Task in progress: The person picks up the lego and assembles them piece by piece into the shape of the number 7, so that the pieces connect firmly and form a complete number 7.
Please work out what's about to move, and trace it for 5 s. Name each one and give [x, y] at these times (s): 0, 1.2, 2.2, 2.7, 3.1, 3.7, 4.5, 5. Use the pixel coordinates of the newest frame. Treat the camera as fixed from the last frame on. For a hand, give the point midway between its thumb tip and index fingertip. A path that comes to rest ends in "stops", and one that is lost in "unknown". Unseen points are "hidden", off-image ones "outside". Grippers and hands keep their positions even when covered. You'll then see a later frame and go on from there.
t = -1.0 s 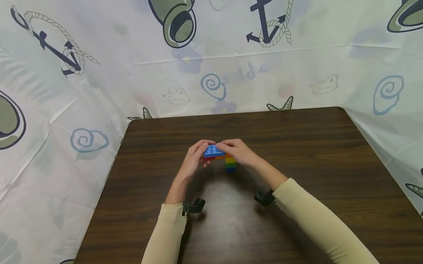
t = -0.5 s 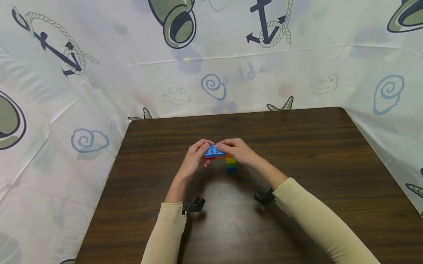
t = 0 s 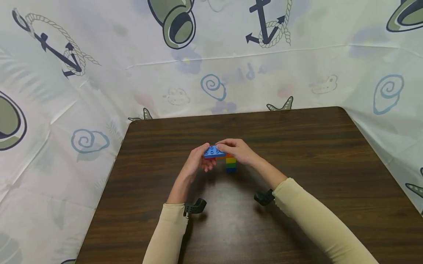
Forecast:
left hand: [206, 149] [210, 152] [211, 152] [216, 152] stops
right hand: [212, 146] [214, 150] [225, 152] [224, 152] [227, 149] [224, 154] [228, 153] [235, 148]

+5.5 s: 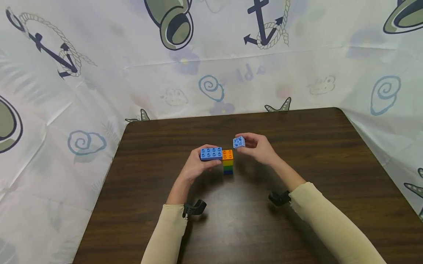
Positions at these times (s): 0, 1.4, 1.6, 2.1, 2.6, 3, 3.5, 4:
small light blue lego brick: [239, 142] [228, 152] stops
left hand: [214, 155] [214, 156] [214, 155] [214, 155] [213, 151] [211, 149] stops
right hand: [231, 143] [220, 153] stops

